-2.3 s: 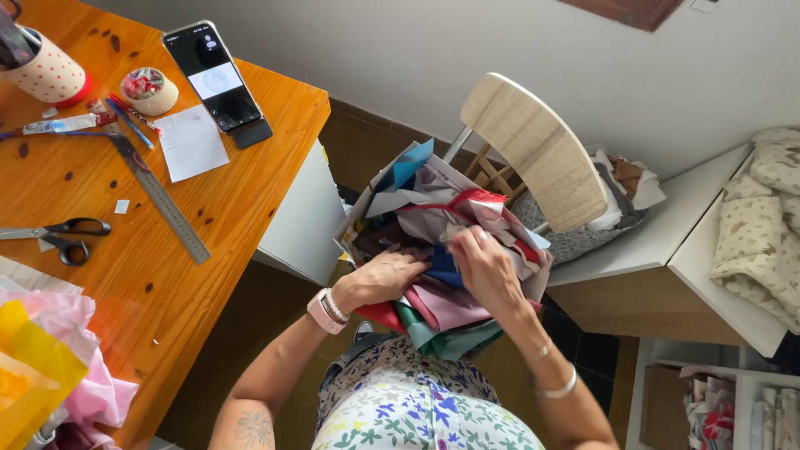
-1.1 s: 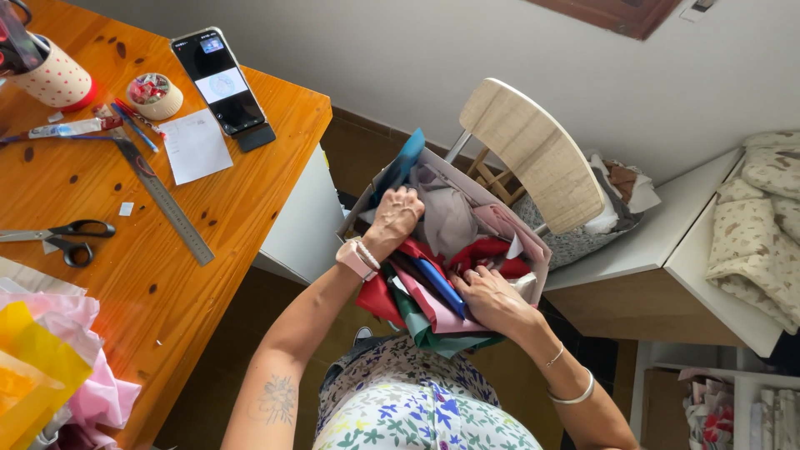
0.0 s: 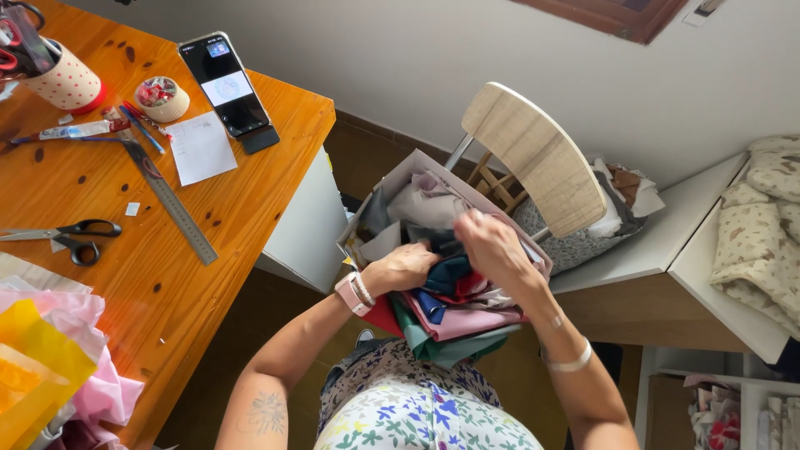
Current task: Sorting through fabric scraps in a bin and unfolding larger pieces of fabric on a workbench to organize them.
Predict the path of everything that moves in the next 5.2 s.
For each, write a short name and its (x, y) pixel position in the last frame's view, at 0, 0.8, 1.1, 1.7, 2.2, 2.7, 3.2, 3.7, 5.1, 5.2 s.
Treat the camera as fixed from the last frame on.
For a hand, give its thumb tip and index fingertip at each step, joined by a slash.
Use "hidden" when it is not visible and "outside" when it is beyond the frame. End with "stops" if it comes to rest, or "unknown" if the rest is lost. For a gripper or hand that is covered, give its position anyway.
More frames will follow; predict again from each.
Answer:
pale pink fabric piece: hidden (515, 249) (515, 249) (489, 243) (497, 230) (474, 238) (436, 186) (367, 142) (456, 208) (453, 207)
light blue fabric strip: hidden hidden hidden hidden hidden (448, 267) (444, 249) (470, 238) hidden hidden
teal fabric piece: (448, 271) (414, 269) (402, 272) (384, 222) stops
left hand: (429, 269)/(434, 272) (403, 226)/(409, 216) (433, 223)/(431, 220) (421, 240)/(420, 242) (447, 228)/(438, 169) (442, 199)/(457, 198) (402, 168)/(407, 187) (302, 129)/(324, 114) (383, 181)/(410, 191) (389, 188)/(402, 193)
right hand: (457, 238)/(461, 233) (443, 263)/(435, 255) (427, 274)/(422, 266) (492, 248)/(492, 242) (521, 242)/(515, 235) (499, 211)/(490, 193) (462, 244)/(478, 189) (497, 248)/(493, 228) (565, 201)/(552, 194) (558, 201)/(548, 193)

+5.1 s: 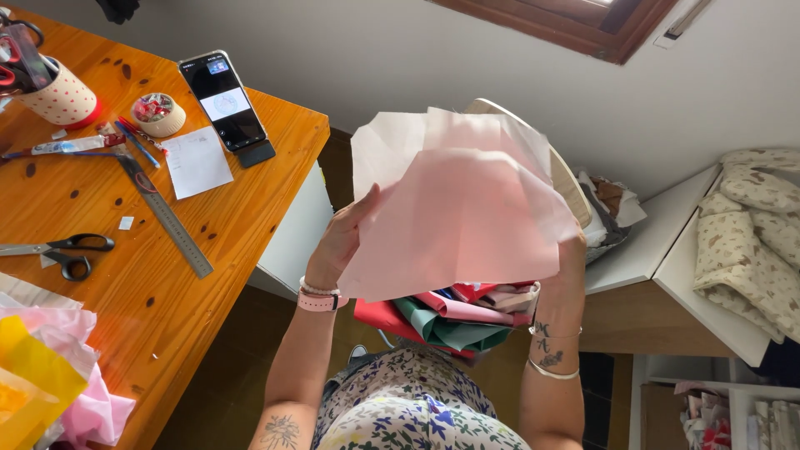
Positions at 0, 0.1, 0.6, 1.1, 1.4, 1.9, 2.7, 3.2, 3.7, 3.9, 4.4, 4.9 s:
cardboard box of fabric scraps: (444, 302) (444, 302) (444, 302) (444, 302) (444, 302) (444, 302) (444, 302) (444, 302) (444, 302) (445, 269) (448, 275) (451, 286)
pale pink fabric piece: (452, 206) (450, 206) (435, 199) (451, 250) (446, 253) (449, 239) (434, 290) stops
navy fabric piece: hidden hidden hidden hidden hidden hidden (466, 236) (486, 192) (462, 228) (496, 226) stops
left hand: (381, 184)/(406, 195) (386, 192)/(399, 197) (416, 184)/(443, 190) (398, 180)/(402, 167) (434, 221)/(446, 209) (432, 244)/(445, 222) (426, 278)/(426, 275) (423, 274)/(419, 275) (439, 280)/(433, 285) (447, 278)/(442, 283) (453, 302)/(452, 303) (451, 319)/(445, 320)
right hand: (553, 204)/(541, 197) (547, 204)/(537, 197) (467, 241)/(470, 210) (452, 304)/(426, 290) (444, 325)/(415, 309) (436, 319)/(423, 317) (477, 254)/(473, 249) (512, 216)/(511, 213) (457, 271)/(476, 278) (417, 246)/(400, 228) (430, 254)/(411, 231) (425, 231)/(431, 225)

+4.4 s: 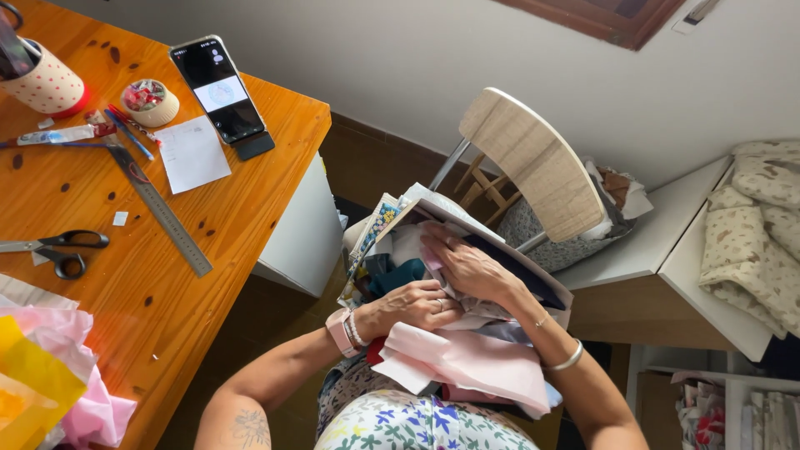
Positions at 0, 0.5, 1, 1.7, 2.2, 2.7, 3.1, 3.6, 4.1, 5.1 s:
cardboard box of fabric scraps: (458, 297) (456, 297) (453, 300) (457, 295) (452, 295) (449, 294) (455, 302) (465, 258) (454, 229) (445, 221)
teal fabric piece: (394, 274) (394, 274) (394, 274) (394, 274) (394, 274) (394, 274) (394, 274) (408, 229) hidden hidden
white fabric piece: hidden (428, 261) (439, 245) (455, 254) (463, 243) (462, 254) (463, 245) (469, 187) (437, 169) (440, 156)
left hand: (460, 316)/(459, 316) (457, 333)/(451, 332) (438, 315)/(439, 311) (449, 245)/(452, 244) (412, 256)/(411, 200) (398, 244)/(415, 216) (399, 256)/(432, 224) (409, 198)/(420, 174) (435, 233)/(426, 227) (444, 226)/(457, 195)
right hand: (435, 261)/(416, 236) (428, 229)/(435, 223) (482, 235)/(484, 237) (454, 260)/(463, 259) (508, 257)/(514, 262) (503, 298)/(506, 257) (464, 265)/(460, 233) (489, 188)/(496, 172) (481, 160)/(485, 147) (476, 161)/(487, 140)

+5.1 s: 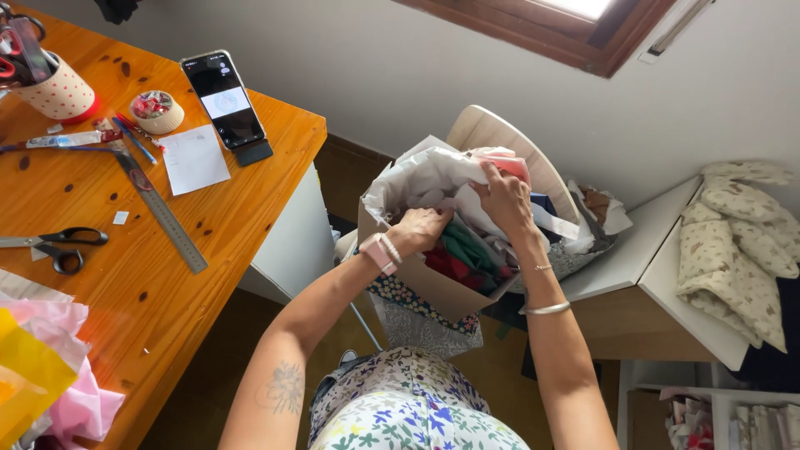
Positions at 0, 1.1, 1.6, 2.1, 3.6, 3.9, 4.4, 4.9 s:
cardboard box of fabric scraps: (444, 238) (454, 254) outside stops
white fabric piece: (438, 177) (447, 147) stops
yellow and peach fabric bunch: (30, 378) (30, 378) (30, 378) (30, 378) outside outside outside outside
left hand: (440, 245)/(453, 215) (403, 267)/(367, 228) outside outside outside outside outside outside
right hand: (472, 183)/(482, 163) (453, 263)/(459, 221) (296, 351)/(281, 309) outside outside (0, 422)/outside outside outside

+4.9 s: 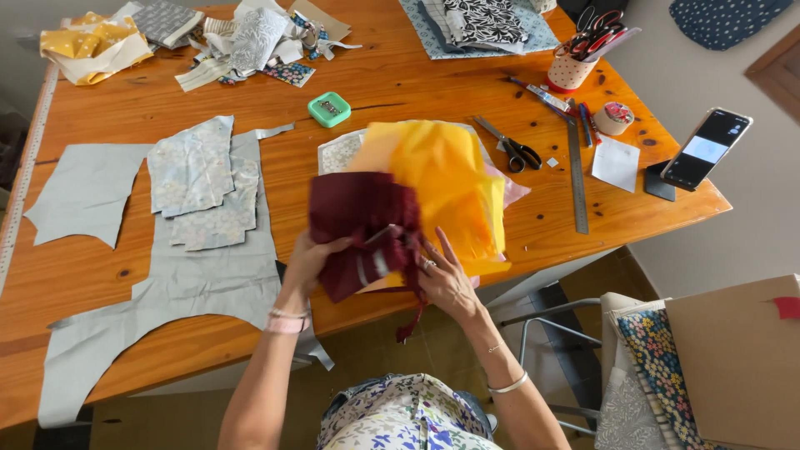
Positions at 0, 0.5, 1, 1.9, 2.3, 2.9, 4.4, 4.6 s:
burgundy fabric: (362, 231) (199, 239) (291, 210) (700, 325) outside (799, 343) hidden hidden
yellow and peach fabric bunch: (438, 194) (205, 114) (333, 118) outside outside outside hidden hidden
bright pink fabric: (510, 191) (450, 182) (553, 146) outside outside outside hidden hidden
left hand: (359, 241)/(347, 217) (222, 263)/(215, 249) (299, 236)/(286, 220) (717, 262)/(705, 250) outside outside outside outside
right hand: (415, 269)/(410, 270) (434, 218)/(456, 186) (564, 187)/(561, 183) outside outside outside unknown

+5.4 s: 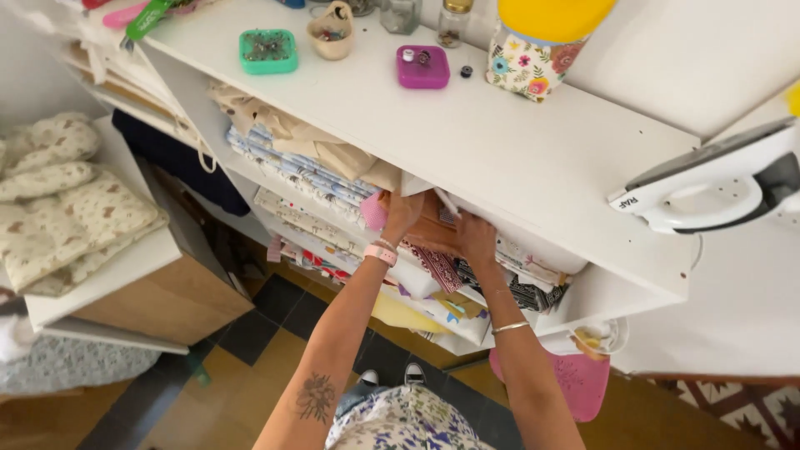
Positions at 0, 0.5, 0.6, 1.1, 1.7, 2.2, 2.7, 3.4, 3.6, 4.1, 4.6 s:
folded orange fabric: (428, 225) (421, 224) (423, 224) (414, 226) (417, 258) (427, 321) outside outside hidden hidden hidden
left hand: (413, 180)/(417, 174) (430, 217)/(400, 184) (428, 217)/(395, 183) (400, 189)/(390, 185) (409, 238)/(393, 255) (402, 326)/(394, 308) outside outside outside unknown
right hand: (451, 214)/(460, 219) (451, 215)/(452, 218) (452, 210)/(452, 215) (442, 215)/(447, 211) (447, 221)/(446, 211) (446, 217)/(445, 207) (349, 310)/(334, 298) outside outside unknown

